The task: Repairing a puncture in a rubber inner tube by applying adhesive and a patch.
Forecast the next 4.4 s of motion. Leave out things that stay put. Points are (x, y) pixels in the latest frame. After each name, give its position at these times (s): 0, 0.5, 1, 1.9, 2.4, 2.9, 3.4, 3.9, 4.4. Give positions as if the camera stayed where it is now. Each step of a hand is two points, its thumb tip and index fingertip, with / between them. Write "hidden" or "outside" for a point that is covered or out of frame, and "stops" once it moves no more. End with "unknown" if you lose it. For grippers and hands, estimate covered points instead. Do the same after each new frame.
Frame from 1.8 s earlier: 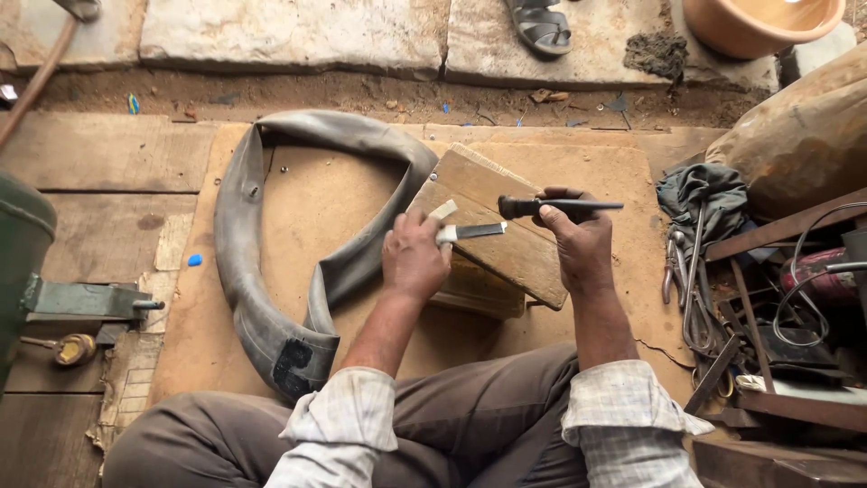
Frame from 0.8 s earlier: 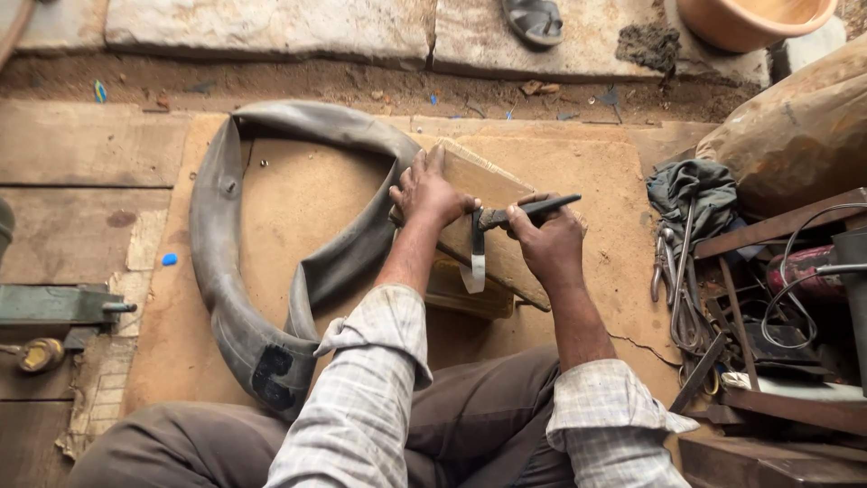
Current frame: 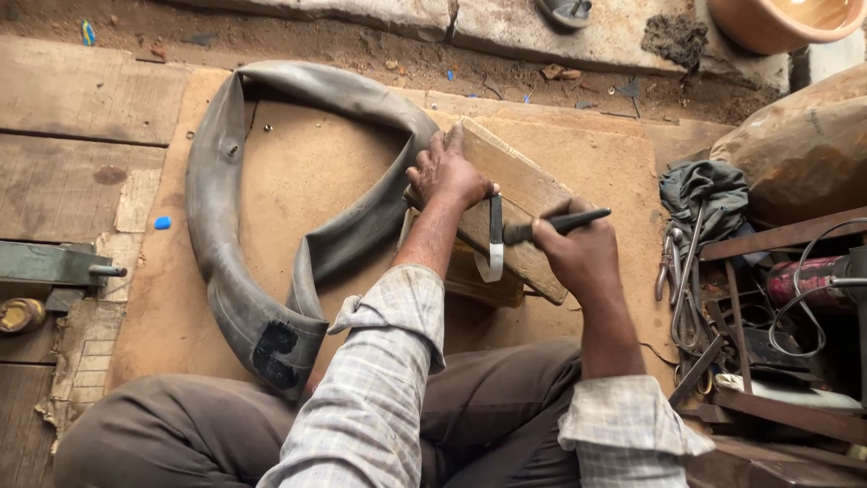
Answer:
black-handled brush: (555, 224) (544, 227) (542, 234) (521, 251) (532, 258) (520, 262) (564, 199) (548, 197) (549, 193)
left hand: (493, 194)/(454, 123) (490, 193)/(453, 123) (488, 192)/(453, 125) (486, 189)/(453, 123) (487, 190)/(453, 123) (488, 190)/(451, 123) (489, 194)/(449, 127) (482, 170)/(440, 123) (495, 257)/(452, 164)
right hand: (535, 234)/(540, 230) (529, 228)/(534, 228) (521, 236)/(529, 236) (507, 253)/(501, 240) (517, 264)/(507, 252) (511, 262)/(506, 249) (548, 197)/(551, 196) (530, 197)/(534, 196) (534, 193)/(537, 192)

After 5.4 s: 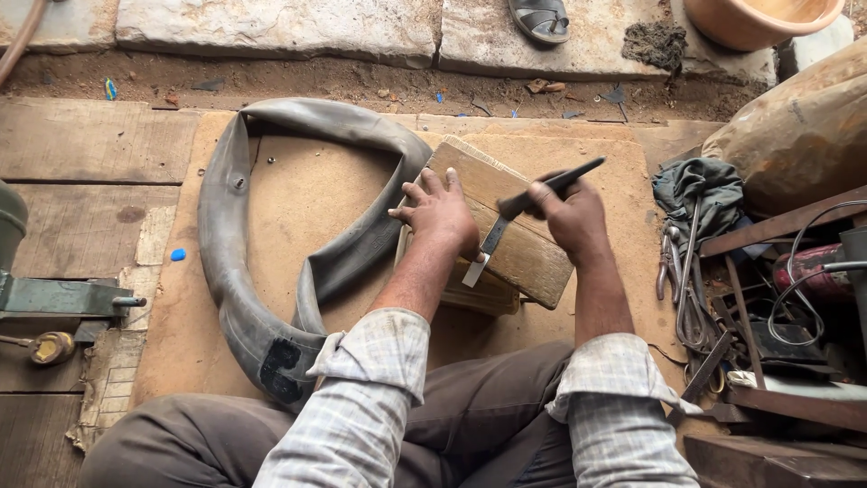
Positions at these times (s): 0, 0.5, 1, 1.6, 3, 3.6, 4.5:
black-handled brush: (550, 187) (538, 196) (547, 185) (550, 184) (548, 190) (533, 201) (565, 182)
right hand: (536, 188)/(540, 185) (530, 190)/(532, 187) (532, 184)/(536, 181) (534, 187)/(539, 183) (529, 193)/(532, 188) (518, 199)/(520, 193) (549, 179)/(555, 177)

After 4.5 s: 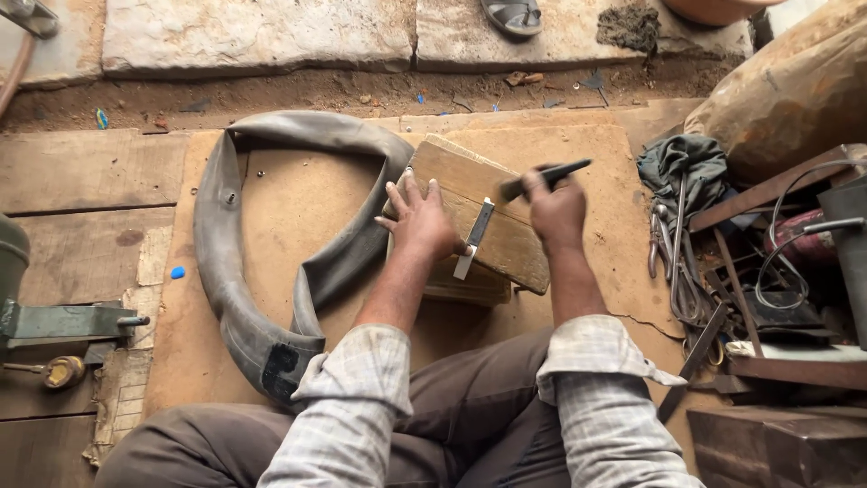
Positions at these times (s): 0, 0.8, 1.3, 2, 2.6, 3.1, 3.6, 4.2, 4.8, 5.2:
black-handled brush: (545, 178) (608, 167) (605, 164) (604, 165) (604, 164) (610, 166) (606, 159) (539, 173) (511, 189) (533, 177)
short black patch strip with white backing: (474, 239) (525, 254) stops
long black patch strip with white backing: hidden hidden hidden hidden hidden (440, 277) (442, 216) (483, 235) (467, 232) (476, 226)
left hand: (470, 257)/(429, 180) (399, 273)/(367, 268) (407, 285)/(410, 274) (459, 302)/(425, 289) (433, 316)/(412, 302) (439, 257)/(436, 247) (450, 246)/(439, 244) (449, 245)/(446, 238) (448, 243)/(449, 257) (449, 243)/(447, 258)
right hand: (528, 177)/(535, 174) (606, 148)/(601, 153) (603, 148)/(596, 154) (603, 149)/(596, 154) (604, 150)/(597, 153) (607, 150)/(600, 156) (605, 147)/(599, 151) (525, 175)/(528, 168) (495, 196)/(499, 188) (504, 190)/(509, 182)

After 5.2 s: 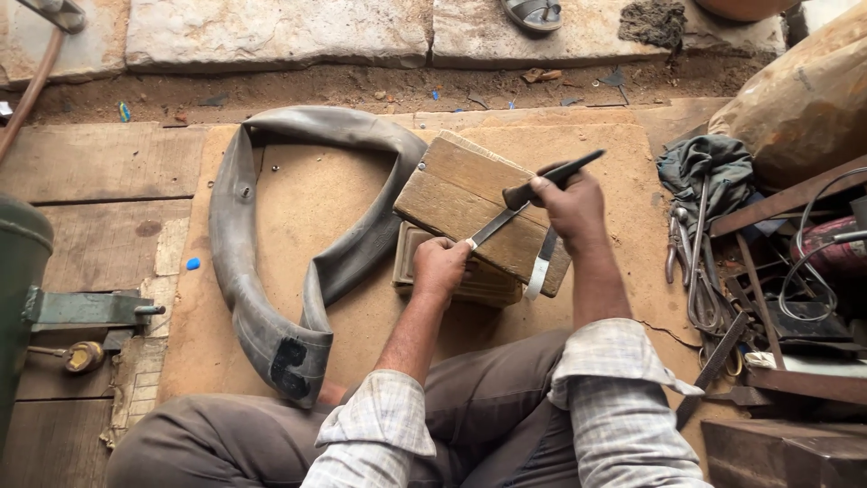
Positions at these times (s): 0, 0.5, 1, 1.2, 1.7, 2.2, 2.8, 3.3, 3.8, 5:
black-handled brush: (554, 176) (514, 201) (546, 182) (528, 188) (584, 167) (565, 170) (588, 170) (517, 211) (522, 207) (543, 195)
long black patch strip with white backing: (494, 225) (474, 239) (490, 228) (482, 231) (497, 224) (496, 222) (497, 225) (474, 243) (478, 241) (488, 232)
right hand: (524, 189)/(529, 181) (509, 203)/(512, 196) (525, 192)/(530, 187) (514, 198)/(519, 191) (556, 179)/(561, 176) (547, 178)/(553, 172) (566, 173)/(577, 169) (502, 224)/(497, 213) (504, 225)/(498, 212) (523, 211)/(520, 197)

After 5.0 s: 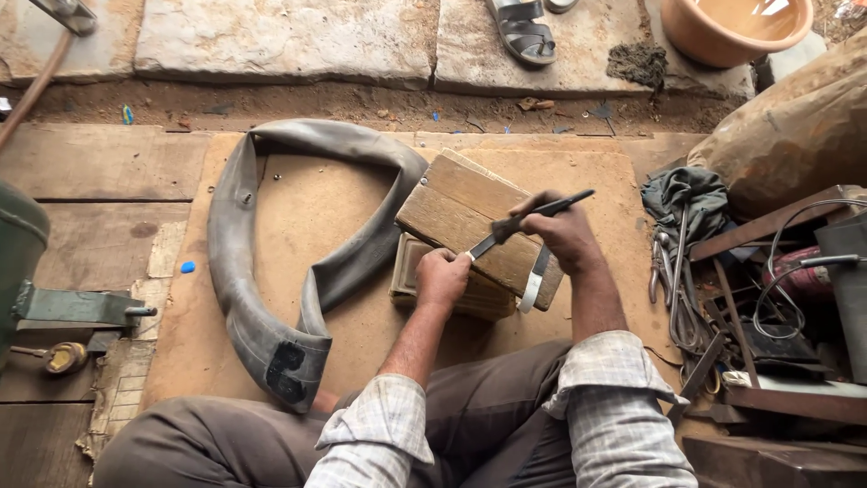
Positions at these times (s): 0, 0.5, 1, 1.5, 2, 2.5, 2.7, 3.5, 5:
black-handled brush: (543, 211) (557, 204) (575, 192) (563, 195) (568, 196) (554, 206) (562, 206) (581, 193) (531, 211)
right hand: (524, 225)/(521, 212) (539, 217)/(539, 203) (555, 203)/(565, 189) (550, 203)/(562, 188) (546, 202)/(554, 200) (532, 216)/(538, 211) (543, 207)/(550, 204) (561, 201)/(568, 195) (510, 226)/(513, 212)

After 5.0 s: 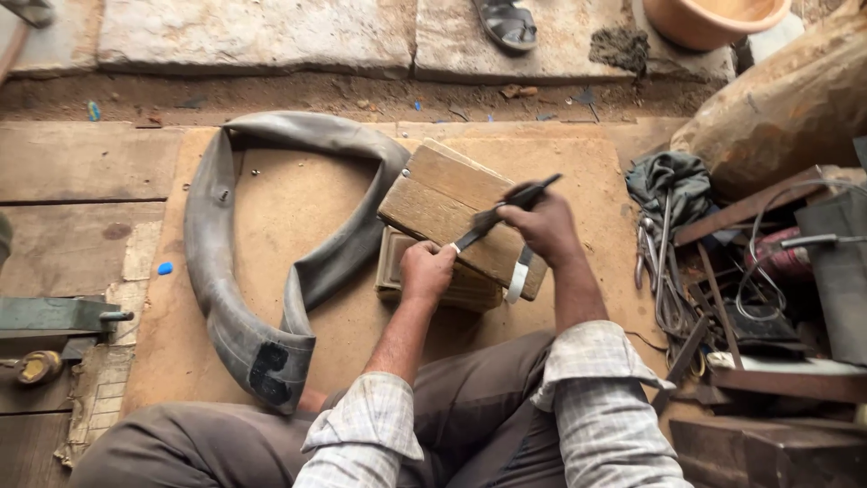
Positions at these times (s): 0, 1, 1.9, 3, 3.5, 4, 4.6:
black-handled brush: (516, 201) (566, 175) (561, 184) (499, 208) (542, 194) (566, 186) (515, 198)
right hand: (495, 216)/(498, 202) (543, 183)/(551, 175) (545, 183)/(552, 176) (489, 215)/(493, 201) (523, 206)/(525, 195) (535, 195)/(541, 186) (510, 199)/(514, 189)

